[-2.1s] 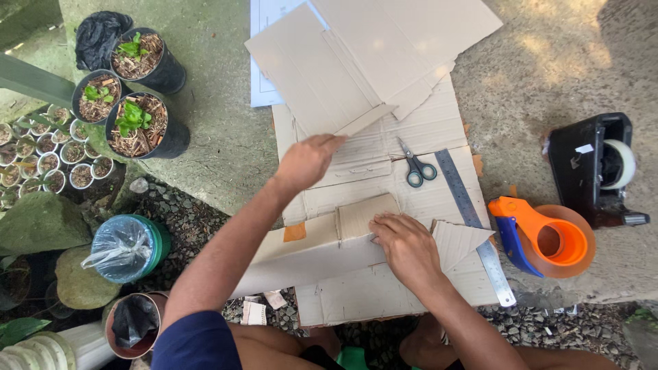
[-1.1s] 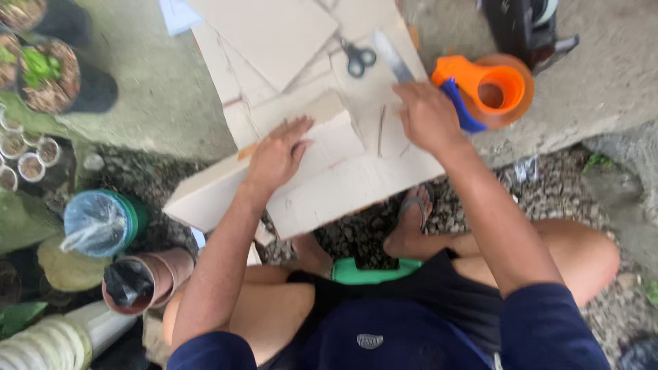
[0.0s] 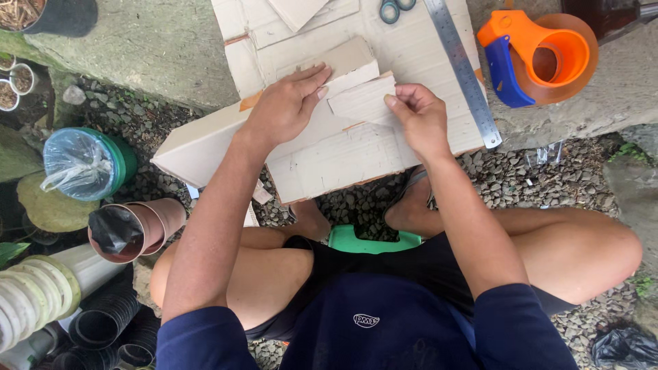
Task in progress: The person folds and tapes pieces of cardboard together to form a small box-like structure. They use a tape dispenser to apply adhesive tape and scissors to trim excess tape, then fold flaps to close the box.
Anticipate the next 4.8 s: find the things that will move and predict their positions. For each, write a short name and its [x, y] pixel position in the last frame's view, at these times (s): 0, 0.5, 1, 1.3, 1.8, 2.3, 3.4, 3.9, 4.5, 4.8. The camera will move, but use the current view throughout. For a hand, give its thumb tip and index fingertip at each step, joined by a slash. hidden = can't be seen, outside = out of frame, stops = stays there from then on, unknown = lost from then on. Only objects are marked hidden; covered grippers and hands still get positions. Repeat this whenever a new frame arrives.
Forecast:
left hand: [323, 91]/[330, 70] [328, 93]/[332, 68] [332, 96]/[332, 69] [332, 96]/[332, 70] [333, 94]/[334, 69] stops
right hand: [389, 100]/[391, 93] [379, 93]/[387, 91] [365, 108]/[386, 97] [355, 118]/[383, 96] [400, 103]/[400, 95] [377, 95]/[384, 91] [353, 99]/[387, 65] [370, 109]/[384, 80] [384, 107]/[385, 90] [382, 108]/[387, 95]

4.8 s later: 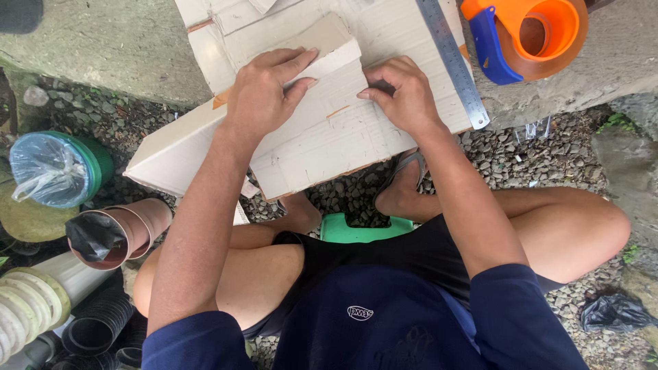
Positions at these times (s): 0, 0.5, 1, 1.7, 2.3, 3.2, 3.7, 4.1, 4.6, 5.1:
long triangular cardboard box: [241, 115] [239, 113] [235, 114] [228, 113] [213, 121] [224, 119] stops
small pointed cardboard piece: [334, 87] [335, 86] [322, 93] [330, 86] [302, 84] hidden hidden hidden [307, 91] [313, 88]
orange and blue tape dispenser: [523, 36] [523, 36] [523, 36] [517, 22] [358, 105] [342, 108] [345, 111] [327, 105] [335, 127] [337, 125]
left hand: [313, 82]/[314, 51] [312, 81]/[314, 50] [310, 81]/[310, 50] [306, 79]/[309, 48] [299, 85]/[305, 57] [309, 85]/[303, 44] [302, 92]/[305, 69] [295, 89]/[308, 68] [296, 84]/[306, 63] [320, 75]/[305, 68]
right hand: [362, 95]/[366, 81] [361, 95]/[365, 73] [321, 74]/[314, 46] [475, 41]/[515, 27] [387, 116]/[383, 96] [353, 97]/[353, 112] [351, 98]/[362, 110] [316, 132]/[351, 66] [322, 135]/[355, 82] [324, 135]/[357, 88]

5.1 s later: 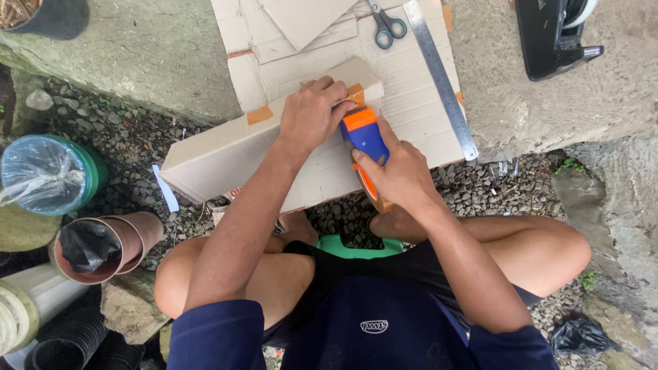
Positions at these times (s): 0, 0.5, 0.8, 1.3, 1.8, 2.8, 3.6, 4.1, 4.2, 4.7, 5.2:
long triangular cardboard box: [265, 138] [263, 140] [266, 143] [266, 140] [263, 138] [245, 130] [240, 108] [241, 111] [243, 108] [250, 120] [249, 121]
small pointed cardboard piece: [345, 118] [350, 116] [353, 113] [354, 109] [352, 103] [338, 80] [331, 63] [335, 66] [339, 64] [331, 68] hidden
orange and blue tape dispenser: [368, 150] [364, 162] [365, 161] [365, 157] [368, 153] [364, 135] [361, 119] [366, 146] [363, 138] [359, 129] [345, 105]
left hand: [353, 108]/[340, 102] [345, 109]/[341, 94] [335, 120]/[339, 85] [335, 154]/[346, 92] [330, 157]/[343, 83] [318, 140]/[319, 48] [316, 122]/[316, 32] [312, 118]/[312, 32] [311, 119]/[313, 32] [312, 114]/[313, 49] [300, 112]/[319, 49]
right hand: [356, 158]/[383, 121] [353, 165]/[378, 129] [351, 161]/[378, 129] [352, 155]/[378, 125] [354, 151]/[375, 123] [346, 137]/[373, 96] [344, 121]/[369, 79] [356, 156]/[379, 104] [353, 151]/[377, 100] [348, 142]/[369, 90] [339, 126]/[361, 72]

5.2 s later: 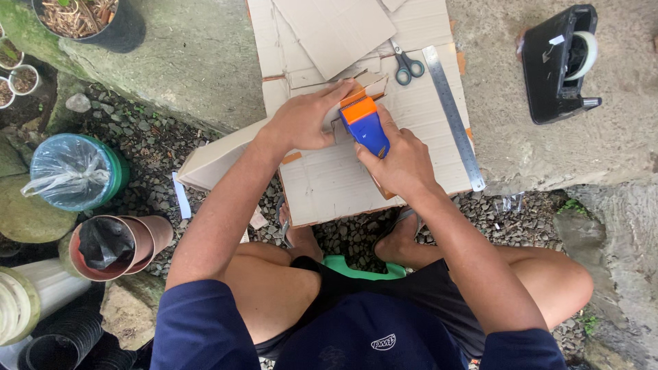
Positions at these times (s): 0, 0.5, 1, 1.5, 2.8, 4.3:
long triangular cardboard box: [278, 139] [278, 137] [272, 132] [258, 100] [262, 104] [261, 95]
orange and blue tape dispenser: [367, 132] [367, 136] [366, 141] [364, 114] [372, 146] [442, 164]
left hand: [325, 135]/[348, 83] [329, 120]/[345, 77] [328, 113]/[339, 76] [322, 104]/[318, 46] [335, 125]/[311, 46] [352, 130]/[350, 76]
right hand: [360, 150]/[384, 105] [361, 151]/[382, 107] [355, 147]/[376, 109] [346, 102]/[368, 80] [359, 148]/[382, 109] [423, 166]/[451, 126]

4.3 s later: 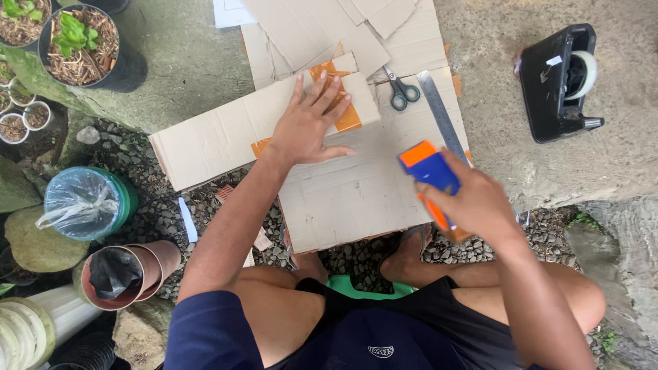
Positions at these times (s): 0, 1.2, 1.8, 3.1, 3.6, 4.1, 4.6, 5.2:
long triangular cardboard box: [262, 121] [268, 134] [269, 142] [379, 161] [391, 168] [385, 152] [310, 107] [265, 213]
orange and blue tape dispenser: [436, 183] [472, 139] stops
left hand: [349, 151]/[346, 101] [324, 193]/[299, 174] [367, 239]/[321, 188] [358, 252]/[331, 195] [386, 280]/[339, 196] [380, 214]/[325, 155] [351, 191]/[316, 156] [322, 272]/[326, 184]
right hand: [417, 186]/[444, 147] [355, 141]/[357, 133] [394, 223]/[403, 188] [384, 249]/[413, 201] [381, 258]/[416, 211] [386, 163]/[394, 137] [399, 157]/[400, 139] [419, 295]/[430, 261]

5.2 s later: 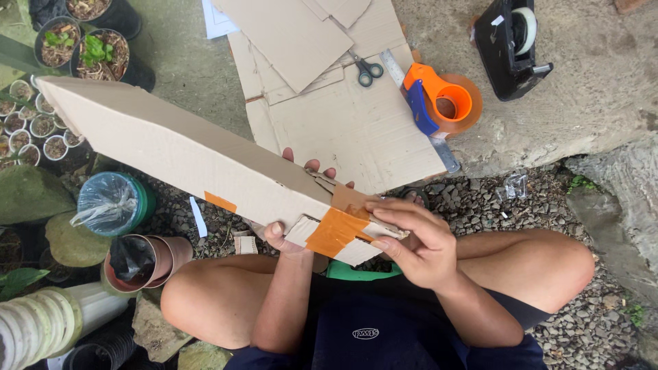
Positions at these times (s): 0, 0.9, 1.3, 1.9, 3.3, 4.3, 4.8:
long triangular cardboard box: [221, 170] [276, 102] [196, 94] [197, 104] [190, 103] [195, 104] [201, 109]
dark-handled scissors: [365, 69] [365, 69] [365, 69] [369, 67] [347, 201] [351, 204] [349, 212]
left hand: [280, 225]/[288, 149] [279, 192]/[307, 171] [200, 178]/[241, 144] [172, 170]/[239, 125] [235, 208]/[261, 163] [235, 211]/[263, 164] [239, 216]/[266, 170]
right hand: [374, 242]/[380, 207] [362, 208]/[369, 184] [370, 135]/[372, 123] [381, 82]/[386, 73] [356, 240]/[362, 205] [359, 237]/[366, 207] [353, 246]/[370, 214]

